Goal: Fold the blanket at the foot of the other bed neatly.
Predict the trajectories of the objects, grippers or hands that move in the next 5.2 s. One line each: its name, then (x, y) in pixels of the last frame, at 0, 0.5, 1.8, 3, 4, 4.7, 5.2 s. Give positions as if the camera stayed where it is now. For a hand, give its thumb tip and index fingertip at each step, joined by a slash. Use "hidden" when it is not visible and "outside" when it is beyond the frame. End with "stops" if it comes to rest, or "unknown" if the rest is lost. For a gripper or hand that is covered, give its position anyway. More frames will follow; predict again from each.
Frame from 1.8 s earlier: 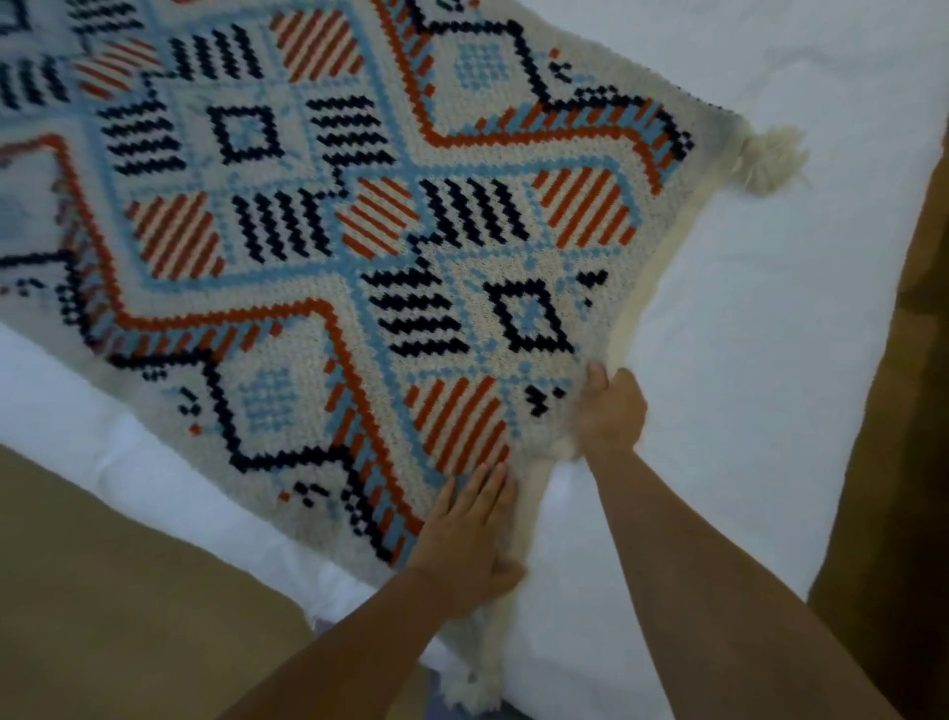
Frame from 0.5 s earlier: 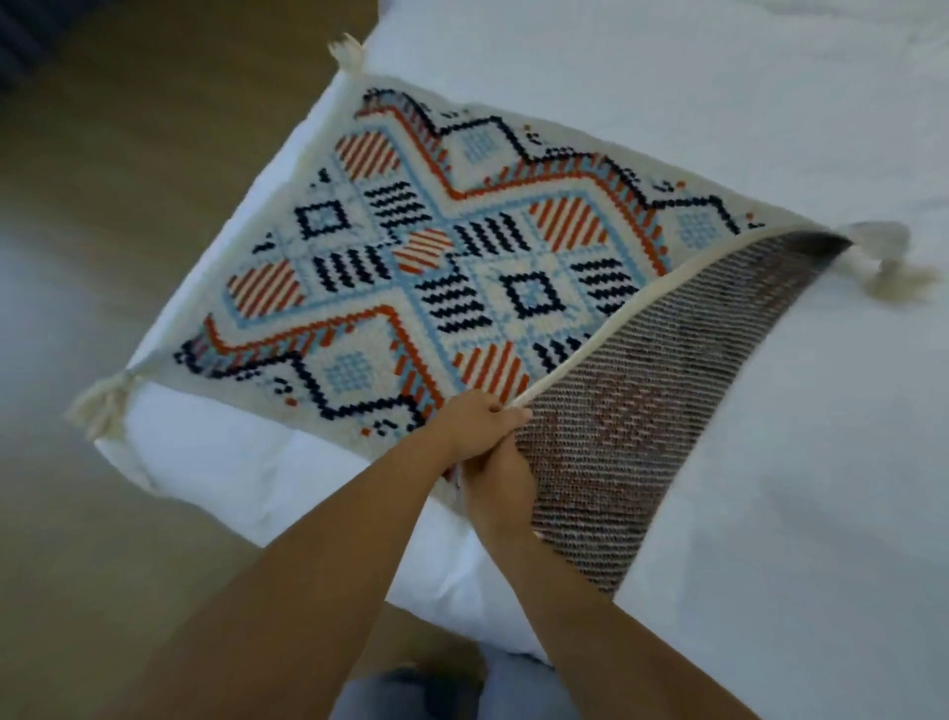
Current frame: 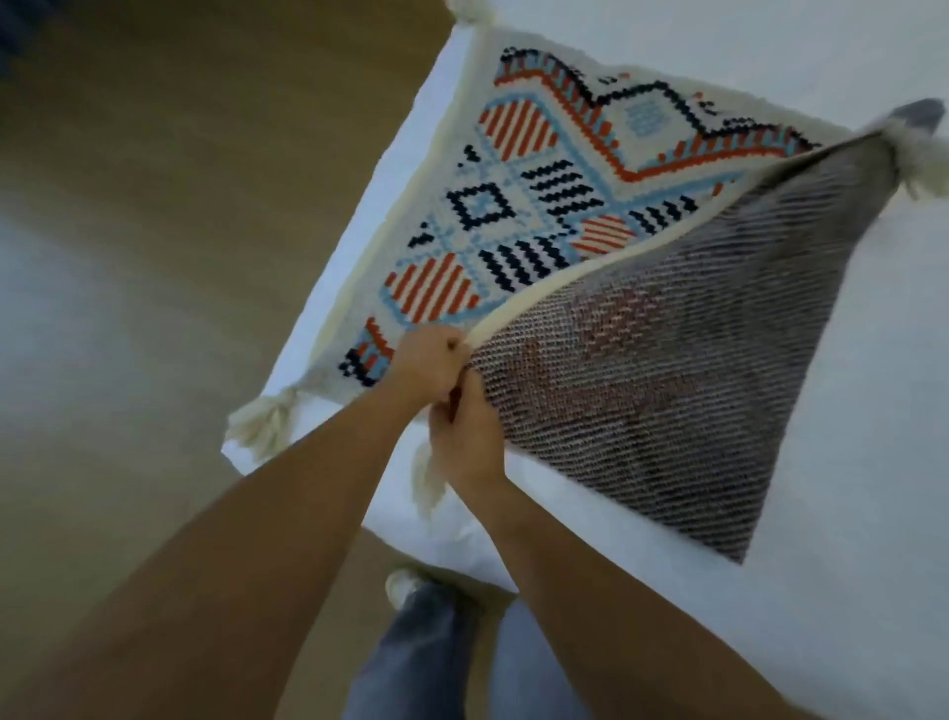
patterned knit blanket with tassels: (615, 290) (518, 270) (488, 217) (584, 206) (557, 64) (540, 42) (555, 165)
left hand: (464, 340)/(455, 362) (347, 320)/(336, 341) (370, 235)/(377, 243) (665, 129)/(710, 109) outside/(473, 5) (454, 1)/outside (450, 123)/(471, 148)
right hand: (441, 397)/(441, 389) (305, 351)/(321, 348) (374, 249)/(371, 252) (628, 136)/(627, 140) (481, 9)/(485, 22) (480, 3)/(488, 14) (437, 201)/(441, 216)

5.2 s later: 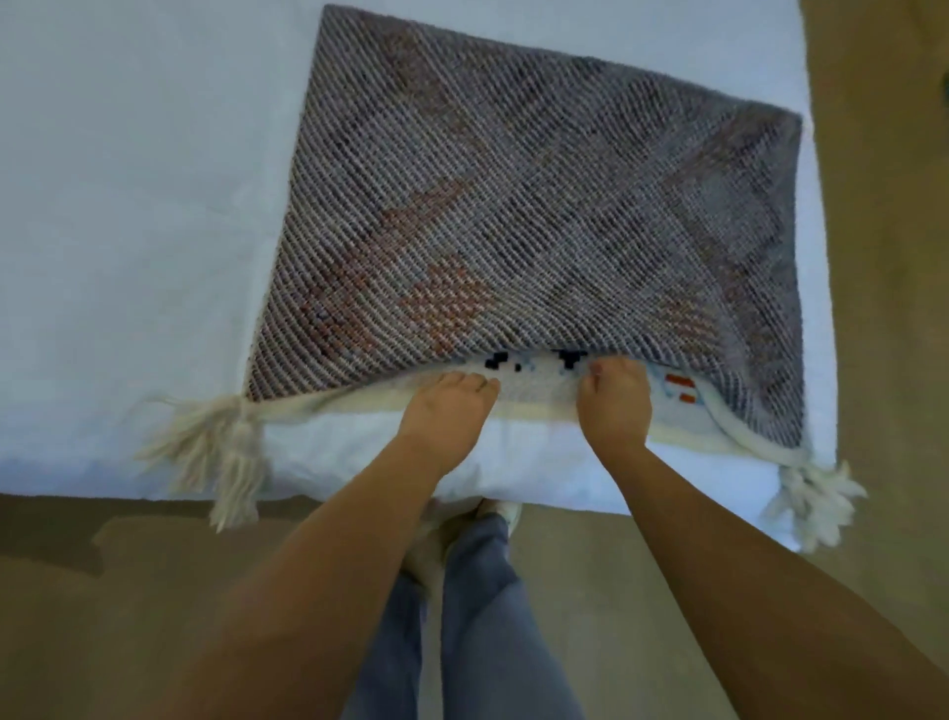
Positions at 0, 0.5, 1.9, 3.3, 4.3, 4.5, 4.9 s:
patterned knit blanket with tassels: (541, 230) (564, 214) (566, 245) (568, 258) (534, 261) (545, 259) (575, 244)
left hand: (467, 397)/(493, 360) (516, 322)/(522, 283) (453, 351)/(452, 329) (308, 418)/(285, 368) (323, 422)/(305, 356) (461, 434)/(481, 381) (657, 452)/(672, 436)
right hand: (596, 373)/(595, 369) (645, 331)/(655, 317) (669, 430)/(657, 418) (529, 415)/(520, 408) (452, 432)/(447, 422) (561, 443)/(557, 437) (746, 451)/(747, 433)

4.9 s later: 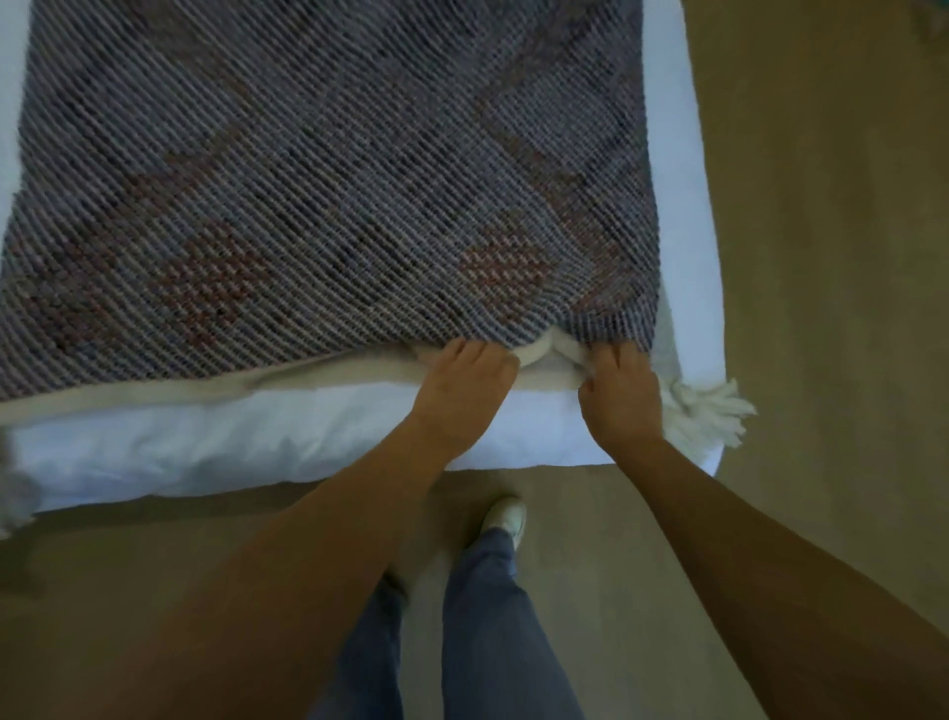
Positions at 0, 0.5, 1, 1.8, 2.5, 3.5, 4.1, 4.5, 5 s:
patterned knit blanket with tassels: (348, 171) (395, 166) (409, 177) (392, 180) (386, 188) (387, 184) (385, 183) (398, 174) (350, 165)
left hand: (488, 395)/(505, 375) (517, 394)/(532, 375) (434, 384)/(420, 378) (396, 366)/(411, 384) (404, 397)/(415, 407) (346, 360)/(356, 381) (417, 355)/(408, 387) (667, 294)/(636, 324) (545, 263)/(532, 284)
right hand: (599, 381)/(603, 360) (659, 365)/(657, 370) (642, 361)/(671, 355) (643, 361)/(657, 358) (640, 362)/(657, 358) (644, 363)/(660, 361) (646, 363)/(662, 363) (623, 355)/(636, 355) (526, 352)/(537, 349)

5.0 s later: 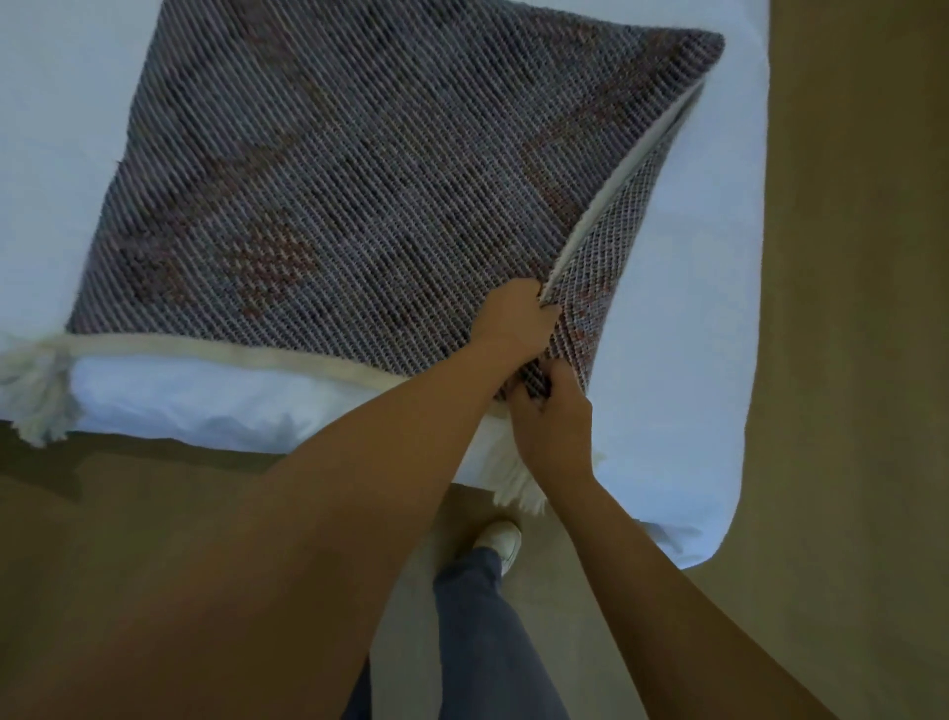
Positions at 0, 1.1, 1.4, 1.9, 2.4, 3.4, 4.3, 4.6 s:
patterned knit blanket with tassels: (378, 178) (255, 168) (268, 168) (282, 176) (305, 150) (277, 154) (287, 162) (291, 153)
left hand: (555, 299)/(535, 316) (117, 266)/(85, 288) (111, 247)/(93, 261) (184, 62)/(205, 129) (314, 48)/(307, 20) outside/(198, 9) outside outside/(213, 2)
right hand: (516, 382)/(526, 381) (74, 334)/(97, 323) (81, 344)/(93, 338) (181, 164)/(183, 172) outside (251, 16)/outside (312, 14)/(369, 9) (329, 1)/(396, 29)

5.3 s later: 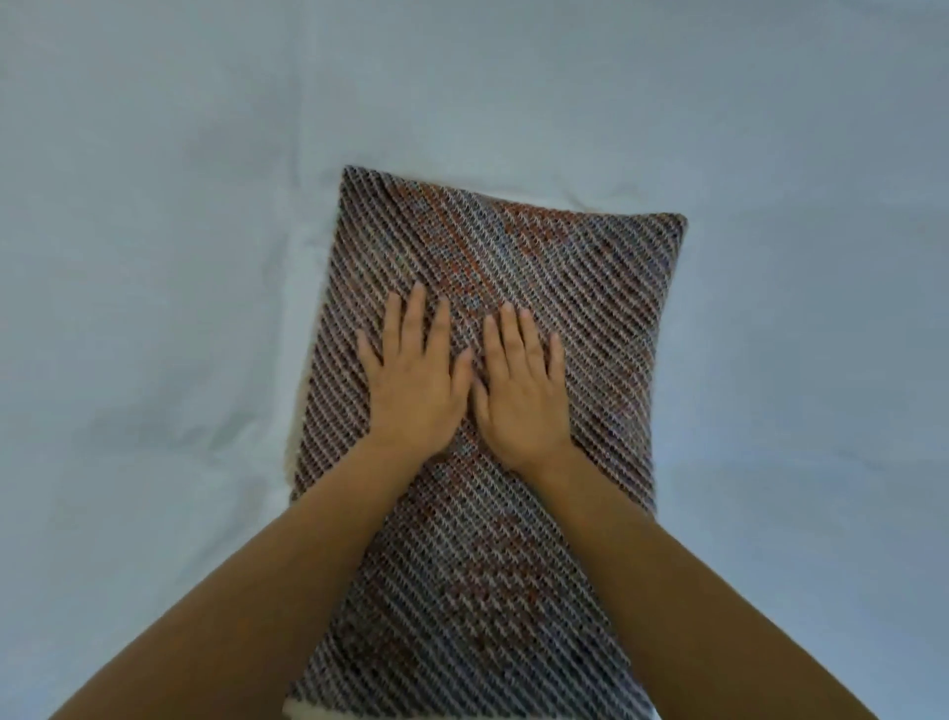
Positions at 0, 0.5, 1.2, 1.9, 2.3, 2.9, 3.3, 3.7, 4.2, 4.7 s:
patterned knit blanket with tassels: (482, 438) (482, 438) (484, 463) (498, 466) (497, 441) (489, 433) (489, 433) (489, 433) (478, 449) (455, 605)
left hand: (466, 344)/(435, 284) (410, 409)/(372, 354) (294, 584)/(277, 611) (366, 599)/(348, 590) (311, 664)/(302, 652) (369, 514)/(301, 438) (489, 321)/(473, 256) (498, 253)/(457, 188) (436, 226)/(390, 193) (300, 522)/(282, 508)
right hand: (469, 372)/(493, 313) (518, 432)/(553, 380) (327, 618)/(365, 546) (361, 629)/(384, 560) (323, 661)/(344, 592) (389, 567)/(405, 500) (515, 322)/(531, 263) (541, 253)/(557, 194) (616, 248)/(664, 236) (742, 573)/(738, 560)

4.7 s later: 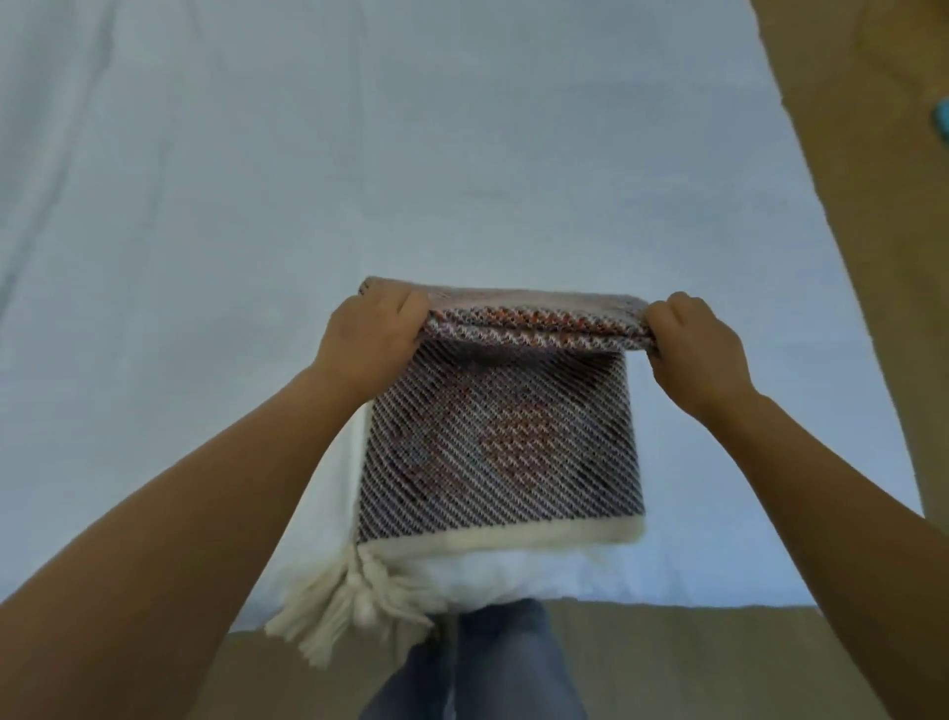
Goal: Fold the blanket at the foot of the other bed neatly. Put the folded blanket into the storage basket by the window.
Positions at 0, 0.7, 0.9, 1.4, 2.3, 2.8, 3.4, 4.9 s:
patterned knit blanket with tassels: (501, 408) (502, 445) (497, 442) (497, 442) (497, 442) (500, 443) (555, 524) hidden
left hand: (411, 330)/(404, 314) (468, 533)/(435, 512) (496, 415)/(480, 369) (459, 412)/(429, 373) (448, 498)/(418, 454) (434, 422)/(381, 397) (479, 491)/(467, 468) unknown
right hand: (668, 344)/(661, 329) (596, 516)/(606, 513) (515, 420)/(521, 388) (550, 396)/(562, 363) (532, 493)/(543, 450) (558, 426)/(633, 393) (655, 526)/(720, 499) unknown

